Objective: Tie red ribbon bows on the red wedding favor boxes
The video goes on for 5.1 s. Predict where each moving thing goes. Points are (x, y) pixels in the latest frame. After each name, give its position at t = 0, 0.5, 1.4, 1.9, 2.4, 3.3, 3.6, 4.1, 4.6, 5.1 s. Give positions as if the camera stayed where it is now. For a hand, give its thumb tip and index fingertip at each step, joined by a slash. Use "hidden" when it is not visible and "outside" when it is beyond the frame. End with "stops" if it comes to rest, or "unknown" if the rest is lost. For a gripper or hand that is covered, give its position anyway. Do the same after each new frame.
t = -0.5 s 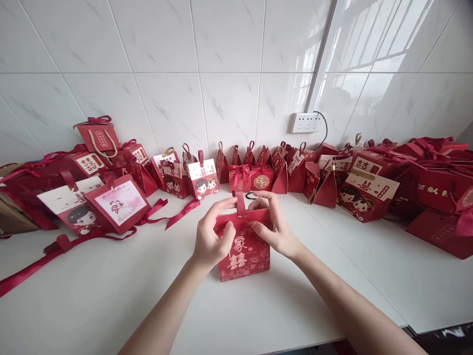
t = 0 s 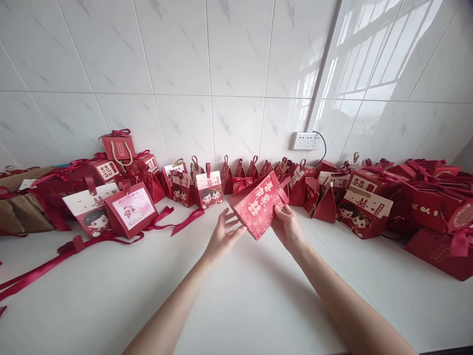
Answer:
red wedding favor box with gold characters and ribbon loop: (260, 205) (266, 217) (263, 212) (255, 201) (251, 200) (259, 223) (265, 222) (252, 214) (251, 203) (268, 223)
left hand: (245, 225)/(233, 208) (245, 237)/(239, 207) (255, 238)/(238, 206) (240, 227)/(226, 204) (227, 210)/(234, 213) (248, 227)/(244, 213) (251, 235)/(240, 204) (226, 210)/(237, 229) (246, 228)/(238, 214) (247, 242)/(242, 209)
right hand: (274, 205)/(275, 200) (265, 217)/(266, 207) (260, 218)/(260, 209) (266, 212)/(266, 210) (265, 211)/(263, 211) (283, 211)/(277, 207) (278, 215)/(277, 206) (273, 208)/(280, 229) (276, 206)/(276, 220) (276, 212)/(274, 221)

